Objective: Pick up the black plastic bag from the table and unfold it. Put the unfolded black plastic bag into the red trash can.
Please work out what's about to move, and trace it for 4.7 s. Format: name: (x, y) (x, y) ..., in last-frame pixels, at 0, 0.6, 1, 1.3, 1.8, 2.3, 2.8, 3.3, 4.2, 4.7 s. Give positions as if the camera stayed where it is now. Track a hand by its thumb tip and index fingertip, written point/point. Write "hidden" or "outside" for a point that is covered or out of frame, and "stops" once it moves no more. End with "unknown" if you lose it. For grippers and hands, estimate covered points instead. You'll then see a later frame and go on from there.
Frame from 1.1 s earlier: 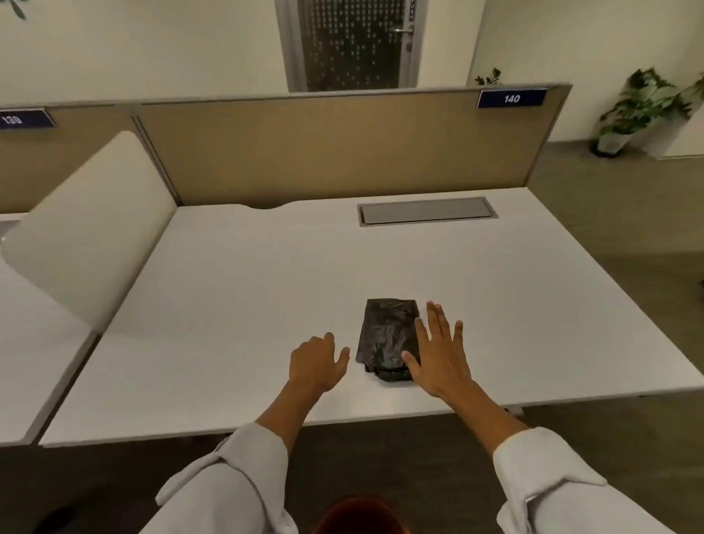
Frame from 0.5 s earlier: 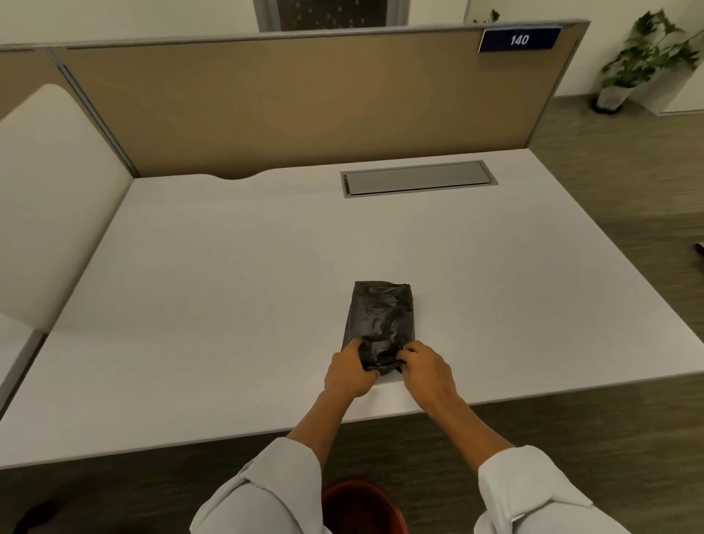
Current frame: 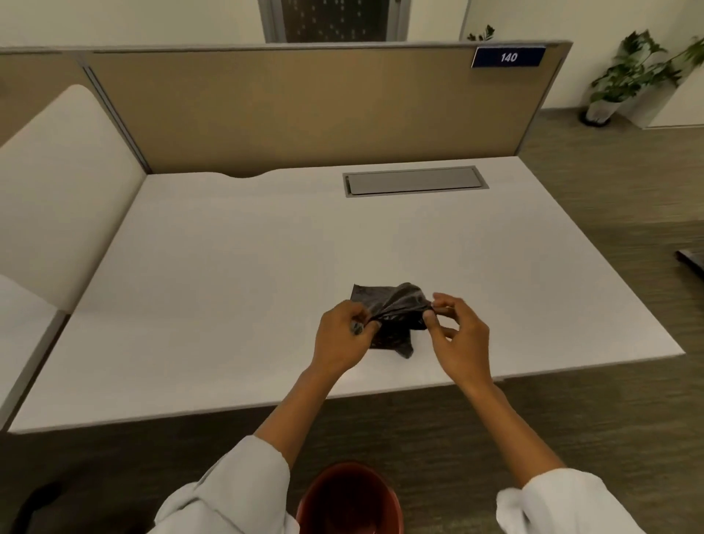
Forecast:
black plastic bag: (398, 313) (347, 498) outside outside outside outside outside outside (341, 533) (348, 509)
left hand: (376, 321)/(370, 320) (334, 460)/(313, 460) outside/(312, 510) (332, 527)/outside outside outside outside outside outside/(266, 517) outside/(277, 490)
right hand: (424, 315)/(432, 298) (369, 494)/(368, 489) (371, 513)/(373, 504) outside/(385, 502) (458, 505)/(447, 502) outside/(426, 452) outside/(408, 460) outside/(404, 467) (388, 522)/(388, 453) (394, 511)/(393, 453)

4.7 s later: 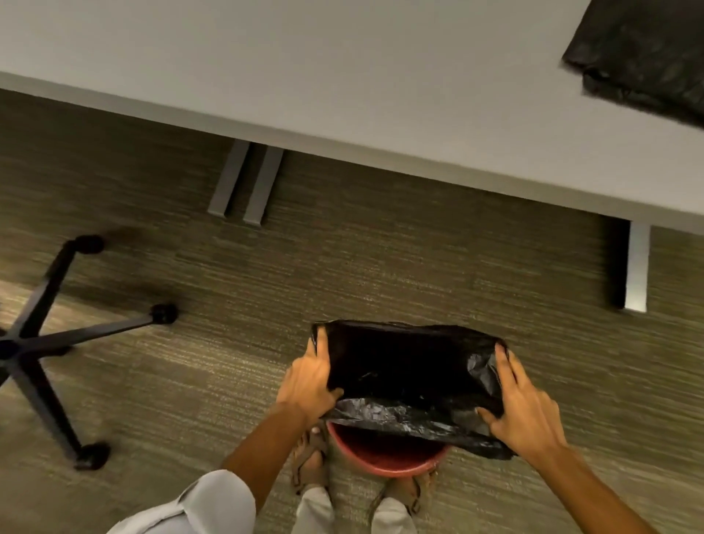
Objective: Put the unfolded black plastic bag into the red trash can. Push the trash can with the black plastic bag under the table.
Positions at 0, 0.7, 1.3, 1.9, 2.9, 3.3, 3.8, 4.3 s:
black plastic bag: (409, 385) (401, 373) (394, 398) (397, 397) (393, 397) (393, 398) (394, 401) (434, 397)
red trash can: (388, 444) (388, 444) (388, 444) (388, 444) (388, 444) (392, 400) (394, 403) (433, 400)
left hand: (341, 393)/(317, 325) (328, 349)/(334, 330) (326, 429)/(323, 389) (316, 425)/(318, 422) (321, 391)/(325, 397) (323, 387)/(333, 390) (322, 384)/(330, 393) (367, 348)/(377, 361)
right hand: (474, 413)/(501, 344) (473, 371)/(460, 328) (441, 472)/(449, 439) (464, 447)/(464, 447) (467, 407)/(456, 401) (466, 391)/(448, 397) (471, 386)/(451, 397) (493, 435)/(496, 429)

